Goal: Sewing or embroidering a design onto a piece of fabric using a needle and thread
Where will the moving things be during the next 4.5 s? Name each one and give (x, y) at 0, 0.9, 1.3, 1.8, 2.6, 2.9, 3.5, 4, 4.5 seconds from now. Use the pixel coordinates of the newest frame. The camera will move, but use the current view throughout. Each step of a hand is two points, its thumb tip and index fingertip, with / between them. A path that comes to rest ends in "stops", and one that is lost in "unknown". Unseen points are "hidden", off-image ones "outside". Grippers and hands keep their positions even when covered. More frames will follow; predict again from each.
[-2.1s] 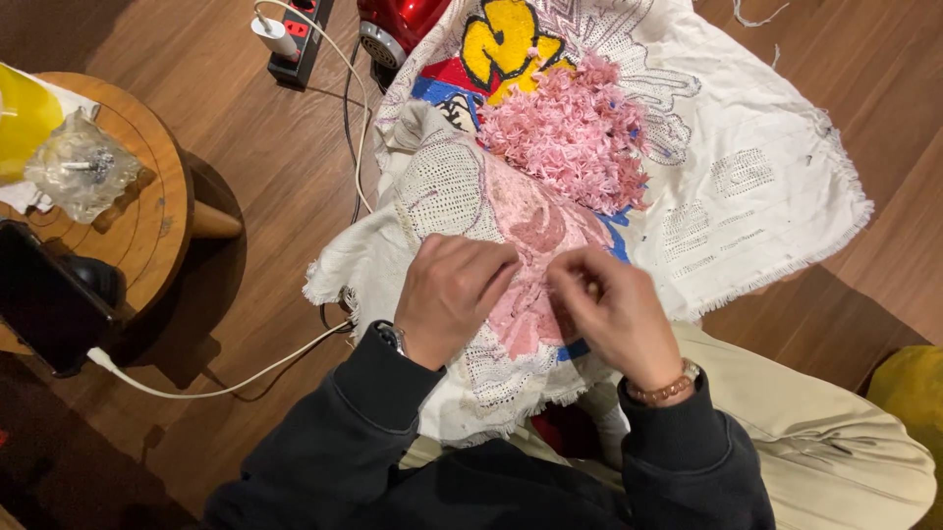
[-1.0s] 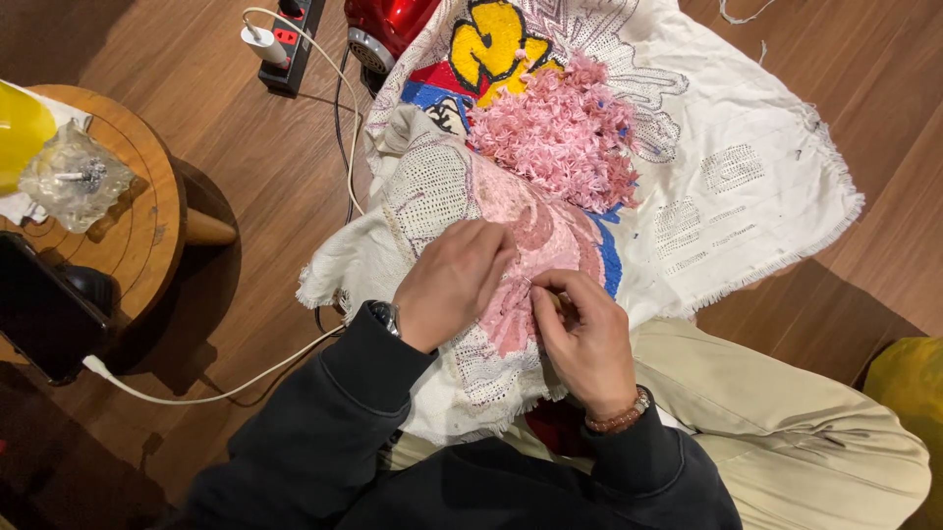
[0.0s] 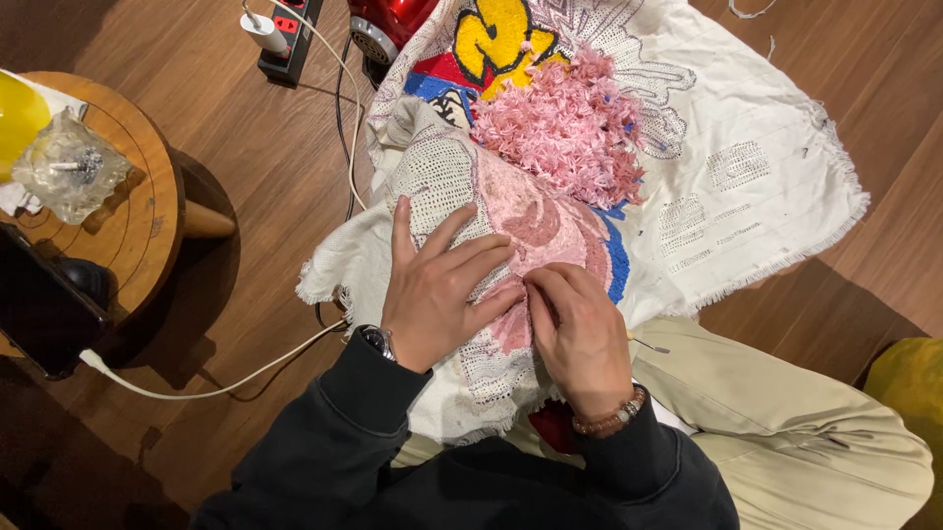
thin needle tool: (639, 340) (634, 335) (631, 335) (627, 336) (636, 331) (629, 329) (635, 327) (625, 328) (630, 318)

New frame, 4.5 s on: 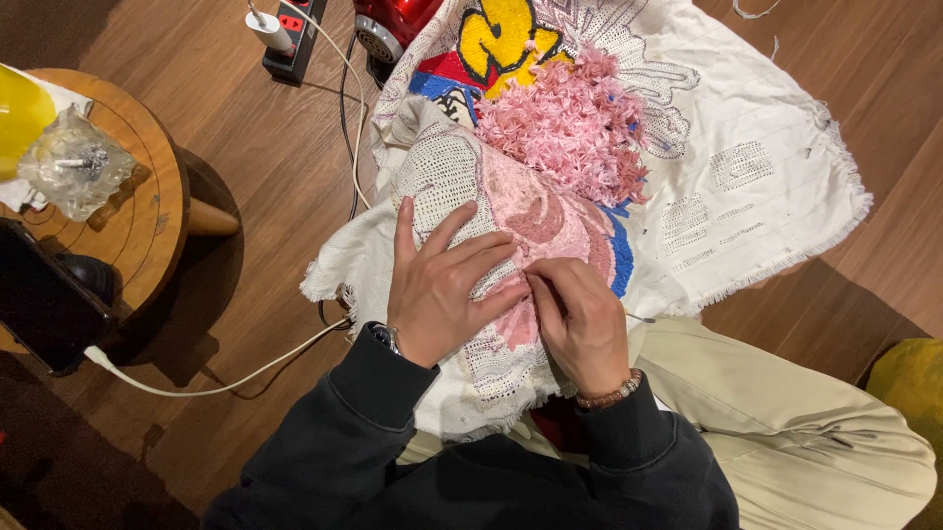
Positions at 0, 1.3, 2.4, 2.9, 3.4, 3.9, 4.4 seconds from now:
thin needle tool: (632, 315) hidden (632, 350) (625, 345) (618, 341) hidden hidden
left hand: (529, 286)/(512, 247) (538, 314)/(513, 250) (508, 281)/(506, 276) stops
right hand: (532, 279)/(526, 272) (559, 245)/(560, 246) (530, 285)/(531, 280) (530, 273)/(532, 273) (527, 274)/(529, 274) (532, 273)/(533, 273) (534, 268)/(534, 266)

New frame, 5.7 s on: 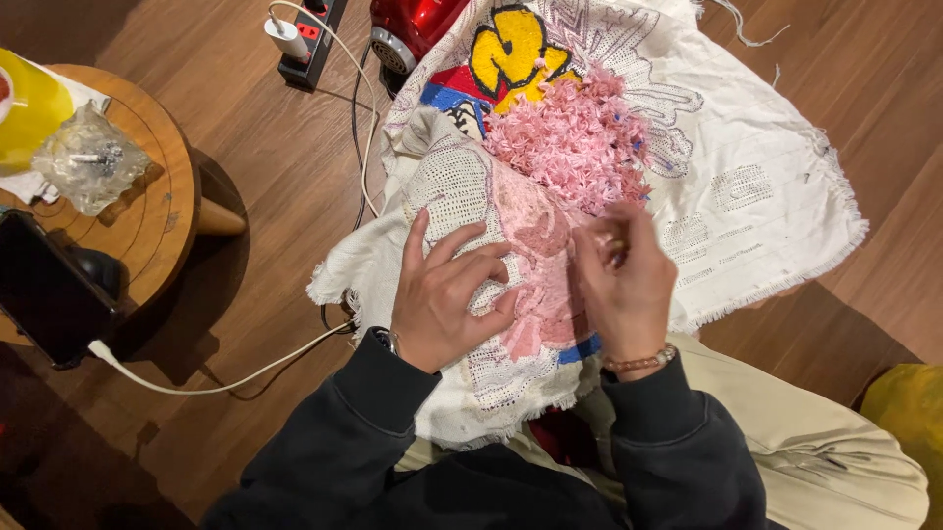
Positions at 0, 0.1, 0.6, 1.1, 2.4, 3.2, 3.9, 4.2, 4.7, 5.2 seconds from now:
thin needle tool: (611, 249) (612, 261) (641, 352) (628, 350) hidden hidden hidden hidden hidden hidden
left hand: (514, 291)/(502, 283) (515, 290)/(502, 283) (516, 291)/(506, 283) (514, 289)/(506, 284) (515, 290)/(505, 282) (517, 290)/(504, 281) (516, 288)/(507, 278) (517, 289)/(508, 278) (513, 290)/(503, 261) (515, 293)/(504, 257)
right hand: (576, 230)/(602, 208) (575, 226)/(619, 193) (540, 294)/(537, 287) (539, 281)/(532, 274) (520, 274)/(526, 274) (573, 241)/(597, 204) (535, 292)/(536, 285) (532, 281)/(535, 274) (519, 281)/(517, 266) (575, 241)/(583, 222)

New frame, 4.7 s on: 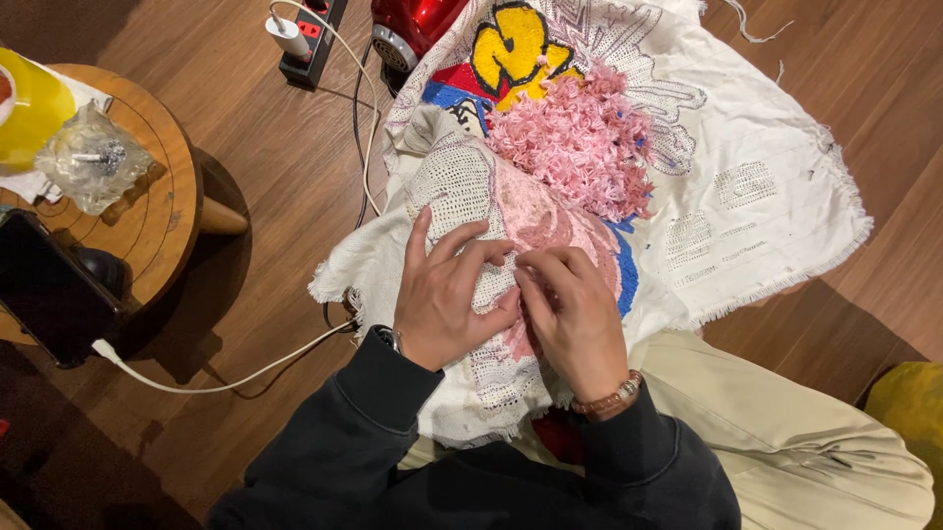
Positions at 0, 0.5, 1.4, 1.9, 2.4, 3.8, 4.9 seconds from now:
right hand: (520, 280)/(519, 264) (577, 239)/(585, 219) (532, 293)/(528, 279) (536, 282)/(532, 270) (529, 285)/(529, 274) (552, 277)/(554, 259) (519, 267)/(525, 263)

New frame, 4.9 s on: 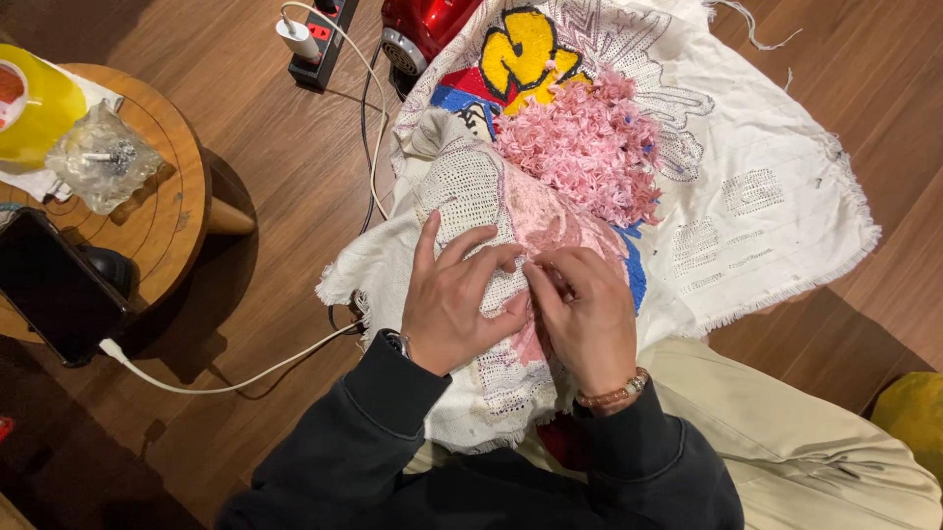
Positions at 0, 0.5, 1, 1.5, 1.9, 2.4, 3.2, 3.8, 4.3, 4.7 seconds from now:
left hand: (523, 294)/(516, 253) (524, 293)/(515, 254) (524, 294)/(516, 252) (525, 294)/(513, 255) (524, 296)/(512, 255) (527, 295)/(515, 273) stops
right hand: (524, 270)/(530, 266) (553, 267)/(551, 268) (605, 212)/(657, 163) (533, 274)/(527, 268) (570, 255)/(565, 249) (562, 287)/(558, 280) (545, 313)/(542, 289) (547, 304)/(540, 285) (556, 304)/(547, 285) (546, 306)/(538, 289)

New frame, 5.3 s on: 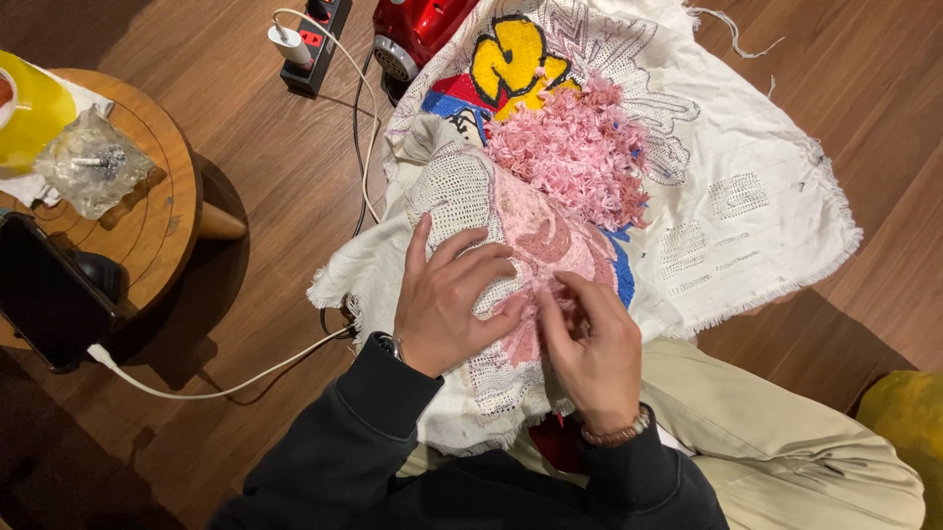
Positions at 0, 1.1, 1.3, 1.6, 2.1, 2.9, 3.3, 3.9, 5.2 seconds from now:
thin needle tool: hidden (599, 278) (606, 269) hidden hidden hidden (623, 363) (628, 356) hidden
right hand: (540, 297)/(553, 277) (575, 264)/(571, 269) (569, 251)/(603, 213) (543, 298)/(543, 292) (540, 298)/(541, 295) (539, 296)/(542, 294) (539, 292)/(541, 292) (543, 291)/(541, 289) (532, 294)/(529, 276)

